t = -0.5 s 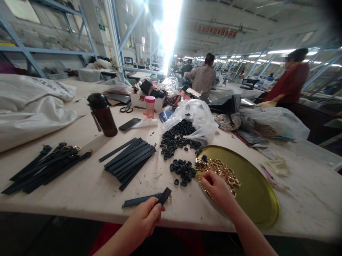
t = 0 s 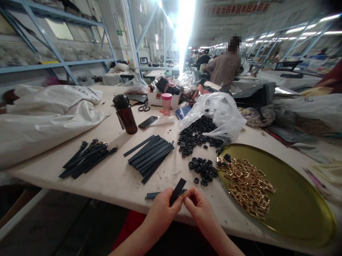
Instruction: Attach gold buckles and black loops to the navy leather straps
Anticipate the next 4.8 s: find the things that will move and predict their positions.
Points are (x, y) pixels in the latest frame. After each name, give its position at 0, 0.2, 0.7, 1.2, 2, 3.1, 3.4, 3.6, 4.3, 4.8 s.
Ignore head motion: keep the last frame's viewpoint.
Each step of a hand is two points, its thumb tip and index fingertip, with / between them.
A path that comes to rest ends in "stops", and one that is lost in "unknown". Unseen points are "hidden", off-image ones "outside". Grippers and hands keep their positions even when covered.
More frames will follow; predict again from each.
navy leather strap: (176, 193) (177, 195) (176, 192) (182, 197) (181, 203) (185, 208) (186, 211) (184, 207) (180, 204) (178, 203)
gold buckle: (184, 194) (184, 196) (181, 198) (179, 199) (177, 205) (178, 207) (179, 213) (179, 205) hidden hidden
left hand: (183, 197)/(182, 202) (182, 198)/(183, 199) (183, 198)/(184, 201) (180, 205)/(181, 213) (183, 210)/(180, 215) (180, 210)/(179, 223) (184, 217)/(177, 227) (184, 215)/(180, 211) (184, 206)/(183, 212) (182, 203)/(181, 209)
right hand: (183, 197)/(187, 201) (183, 198)/(183, 194) (182, 201)/(181, 189) (183, 196)/(182, 196) (185, 196)/(182, 204) (182, 211)/(185, 212) (181, 213)/(186, 216) (183, 214)/(183, 218) (200, 179)/(199, 180) (197, 176)/(197, 178)

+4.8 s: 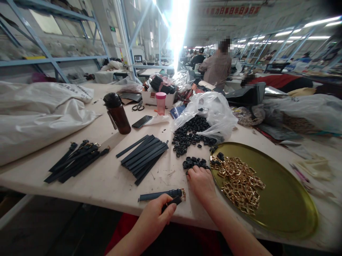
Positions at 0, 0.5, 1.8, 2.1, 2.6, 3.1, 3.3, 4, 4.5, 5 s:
navy leather strap with gold buckle: (160, 195) (160, 195) (160, 195) (160, 195) (160, 195) (160, 195) (160, 195) (160, 195) (160, 195) (143, 181)
navy leather strap: (171, 204) (168, 197) (164, 213) (166, 216) (168, 216) (167, 222) (169, 220) (174, 233) (172, 207) (146, 175)
gold buckle: hidden hidden (172, 210) (175, 213) (179, 205) hidden hidden hidden hidden (159, 174)
black loop: hidden (174, 193) (173, 216) (173, 215) (172, 215) (171, 221) (171, 220) (180, 231) (164, 195) (153, 171)
left hand: (175, 204)/(174, 210) (173, 198)/(171, 209) (170, 215)/(165, 210) (171, 219)/(169, 217) (172, 223)/(171, 217) (169, 227)/(169, 222) (169, 228)/(169, 223) (171, 244)/(172, 232) (173, 215)/(174, 200) (131, 181)/(137, 176)
right hand: (190, 176)/(190, 177) (177, 195)/(176, 192) (172, 214)/(171, 217) (175, 210)/(180, 215) (173, 205)/(177, 202) (172, 214)/(177, 216) (173, 217)/(175, 218) (176, 239)/(173, 238) (179, 211)/(176, 210) (187, 196)/(185, 188)

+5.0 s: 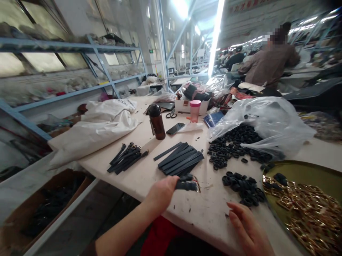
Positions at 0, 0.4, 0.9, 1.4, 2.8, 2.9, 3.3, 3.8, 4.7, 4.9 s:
navy leather strap with gold buckle: (181, 186) (127, 155) hidden hidden hidden hidden hidden hidden hidden hidden
navy leather strap: (183, 181) (131, 153) hidden hidden hidden hidden hidden hidden hidden hidden
navy leather strap: hidden hidden (177, 158) (195, 196) (205, 217) (206, 218) (205, 223) (212, 221) (215, 212) (216, 210)
black loop: hidden hidden hidden hidden (234, 207) (233, 209) (233, 212) (224, 215) hidden hidden
left hand: (169, 184)/(174, 180) (134, 160)/(138, 156) (181, 160)/(178, 159) (197, 200)/(202, 190) (212, 221)/(216, 222) (211, 223)/(216, 224) (209, 225)/(217, 227) (212, 226)/(217, 237) (216, 216)/(218, 218) (216, 213)/(214, 223)
right hand: (231, 216)/(227, 206) (226, 215)/(221, 209) (222, 215)/(217, 210) (245, 210)/(241, 205) (237, 206)/(237, 213) (235, 207)/(236, 215) (234, 209)/(229, 203) (228, 215)/(223, 210) (242, 214)/(240, 200) (284, 200)/(282, 199)

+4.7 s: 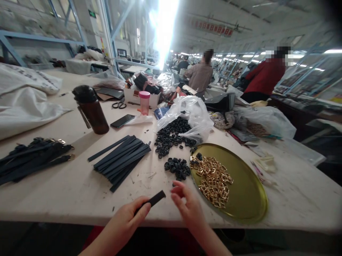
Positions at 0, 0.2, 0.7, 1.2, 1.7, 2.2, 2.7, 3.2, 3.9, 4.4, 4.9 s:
navy leather strap: (152, 202) (153, 200) (156, 190) (151, 200) (149, 205) (146, 201) (145, 201) (151, 210) (151, 208) (154, 209) (153, 212)
gold buckle: hidden hidden (173, 188) (159, 202) (153, 217) (151, 206) (159, 201) (159, 203) (148, 209) (149, 212) (149, 215)
left hand: (151, 206)/(155, 206) (151, 203)/(151, 212) (161, 195)/(159, 200) (156, 204)/(156, 207) (150, 216)/(153, 217) (152, 208)/(153, 211) (148, 206)/(147, 216) (147, 214)/(147, 225) (151, 214)/(151, 217) (153, 215)/(151, 221) (154, 216)/(152, 223)
right hand: (173, 194)/(173, 183) (199, 173)/(198, 173) (174, 187)/(177, 192) (159, 204)/(154, 210) (154, 217)/(157, 224) (154, 207)/(152, 202) (160, 201)/(159, 195) (160, 200)/(159, 195) (153, 206)/(155, 210) (157, 203)/(157, 209) (158, 203)/(157, 212)

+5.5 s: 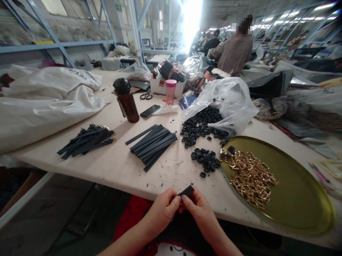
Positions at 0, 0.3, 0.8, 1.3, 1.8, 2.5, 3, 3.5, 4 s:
navy leather strap: (185, 193) (184, 195) (188, 201) (186, 195) (182, 180) (178, 192) (177, 195) (176, 199) (178, 202)
gold buckle: (178, 194) (179, 199) (180, 199) (180, 193) hidden hidden (177, 191) (179, 195) (190, 196)
black loop: hidden hidden hidden hidden (193, 178) (185, 189) (182, 193) (183, 200) (185, 202)
left hand: (183, 196)/(181, 205) (183, 198)/(181, 207) (182, 203)/(180, 210) (186, 201)/(183, 193) (183, 183)/(183, 189) (183, 192)/(184, 201) (176, 196)/(180, 189) (180, 199)/(178, 194) (184, 203)/(181, 204)
right hand: (181, 195)/(182, 198) (184, 197)/(181, 201) (183, 202)/(187, 206) (187, 194)/(185, 197) (194, 179)/(195, 183) (186, 190)/(183, 188) (183, 193)/(184, 195) (186, 196)/(184, 199) (186, 196)/(189, 206)

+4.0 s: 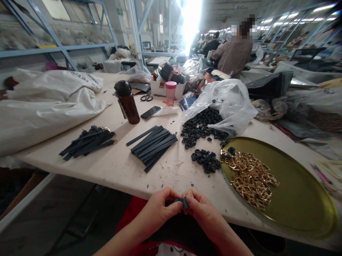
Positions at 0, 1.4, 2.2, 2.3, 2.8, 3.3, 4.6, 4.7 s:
navy leather strap: (177, 203) (183, 216) (183, 198) (183, 189) (164, 180) stops
gold buckle: (190, 196) hidden hidden hidden hidden (188, 181) stops
black loop: (184, 203) (186, 217) hidden hidden hidden (184, 181) stops
navy leather strap: hidden hidden hidden hidden (160, 143) (175, 171) (185, 193) (185, 194)
left hand: (184, 203)/(181, 204) (184, 220)/(185, 218) (182, 202)/(183, 193) (181, 192)/(183, 183) (162, 145)/(160, 144) (173, 175)/(177, 178) (184, 196)/(187, 200) (184, 197)/(186, 201)
right hand: (186, 197)/(189, 206) (186, 211)/(190, 217) (186, 196)/(180, 190) (185, 186)/(180, 182) (182, 178)/(180, 181) (206, 173)/(204, 173) (211, 187)/(208, 184) (212, 189)/(210, 185)

